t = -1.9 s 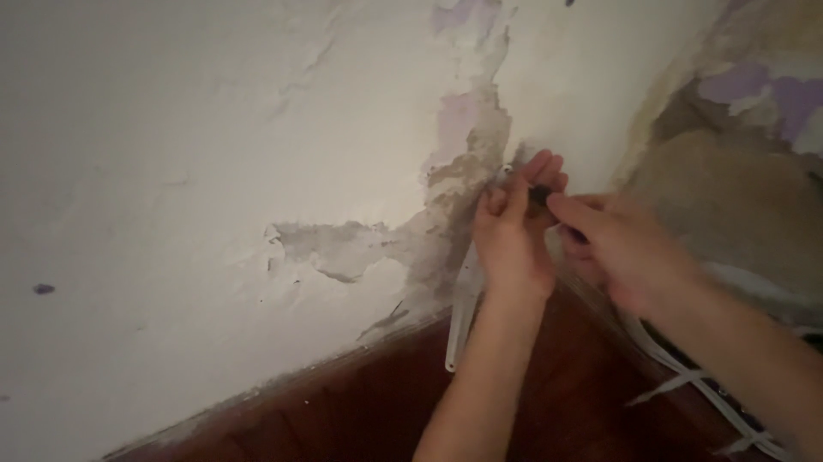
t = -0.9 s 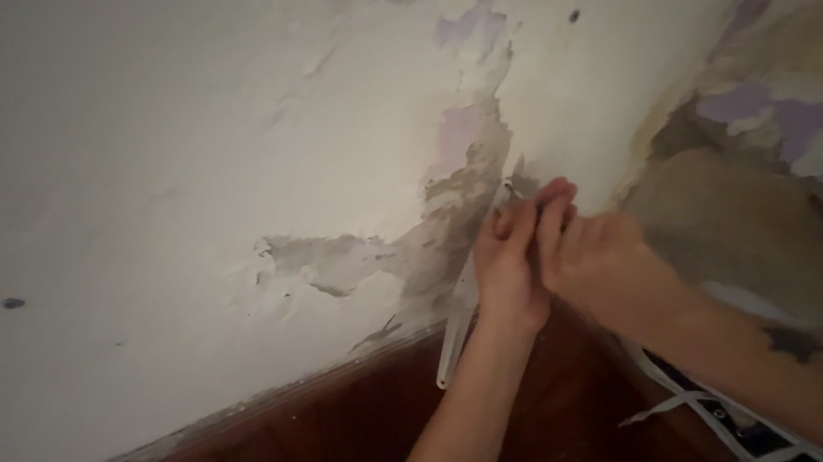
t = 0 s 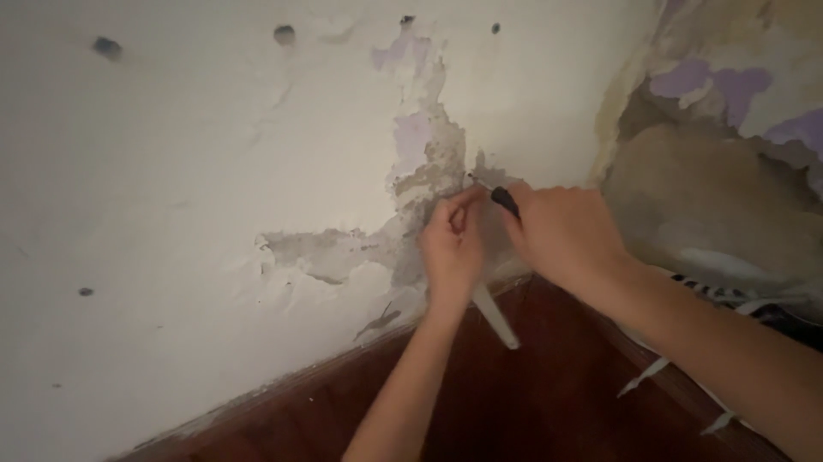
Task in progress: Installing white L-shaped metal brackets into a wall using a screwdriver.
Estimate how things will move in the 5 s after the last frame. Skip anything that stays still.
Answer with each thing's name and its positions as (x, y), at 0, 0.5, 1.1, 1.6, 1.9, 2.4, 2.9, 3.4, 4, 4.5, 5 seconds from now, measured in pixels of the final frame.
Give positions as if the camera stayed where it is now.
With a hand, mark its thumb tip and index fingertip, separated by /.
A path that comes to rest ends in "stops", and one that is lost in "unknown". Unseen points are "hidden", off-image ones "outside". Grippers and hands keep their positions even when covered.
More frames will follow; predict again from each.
black-handled screwdriver: (507, 200) (493, 197) (495, 209) (499, 202) (493, 201) (494, 193) (486, 208) (552, 198) (481, 176) (476, 192) (528, 205)
white L-shaped metal bracket: (486, 303) (487, 295) (484, 303) (482, 302) (482, 305) (481, 301) (480, 304) (484, 301) (499, 299) (502, 287) (488, 291)
left hand: (477, 206)/(477, 194) (473, 196)/(477, 204) (476, 186)/(474, 194) (475, 184)/(477, 191) (475, 185)/(469, 205) (473, 181)/(472, 192) (474, 186)/(469, 196) (460, 186)/(475, 190) (466, 196)/(467, 190) (470, 209)/(475, 203) (465, 209)/(473, 213)
right hand: (510, 216)/(524, 206) (495, 207)/(504, 204) (489, 197)/(499, 189) (497, 225)/(513, 211) (506, 224)/(516, 214) (495, 207)/(514, 207) (484, 217)/(507, 207) (527, 206)/(536, 197) (460, 174)/(474, 179) (480, 197)/(476, 177) (520, 217)/(526, 206)

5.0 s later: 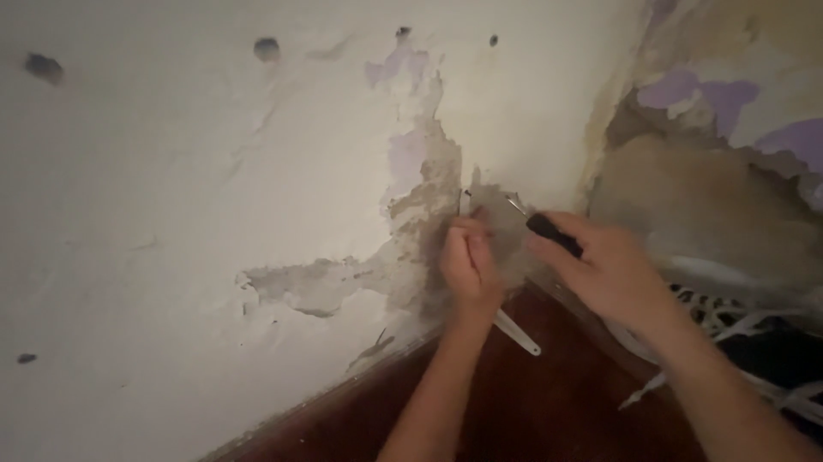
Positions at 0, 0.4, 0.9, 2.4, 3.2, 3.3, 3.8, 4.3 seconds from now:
black-handled screwdriver: (544, 227) (499, 218) (501, 227) (529, 205) (488, 186) (492, 179) (482, 196) (500, 210)
right hand: (537, 241)/(540, 227) (505, 219)/(505, 236) (508, 216)/(511, 234) (508, 218)/(515, 207) (465, 195)/(481, 208) (468, 190)/(473, 215) (467, 203)/(479, 206) (489, 227)/(505, 203)

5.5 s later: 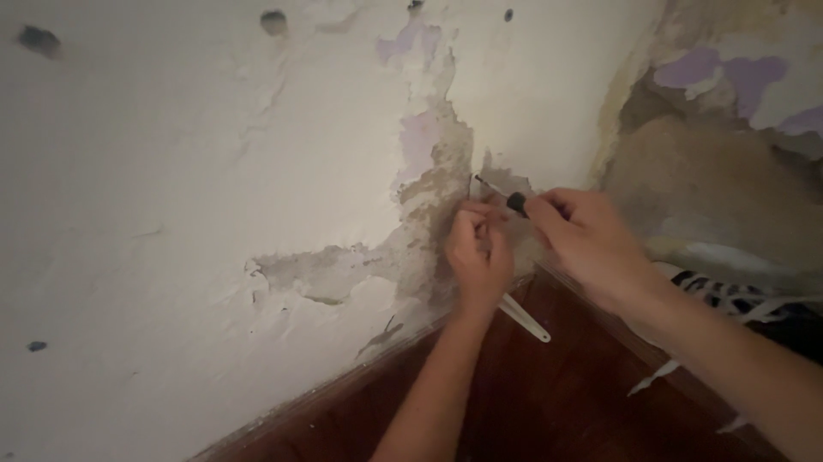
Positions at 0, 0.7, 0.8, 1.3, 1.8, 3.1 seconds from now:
black-handled screwdriver: (518, 203) (512, 185) (528, 189) (515, 170) (497, 196) (555, 335)
white L-shaped metal bracket: (511, 305) (515, 308) (517, 308) (513, 306) (515, 308) (515, 324)
left hand: (493, 215)/(491, 224) (497, 217)/(496, 223) (497, 216)/(498, 222) (493, 220)/(491, 223) (498, 227)/(492, 227) (501, 261)/(497, 270)
right hand: (531, 205)/(526, 229) (556, 196)/(539, 166) (559, 205)/(559, 187) (488, 180)/(484, 197) (492, 207)/(493, 183) (529, 333)/(520, 340)

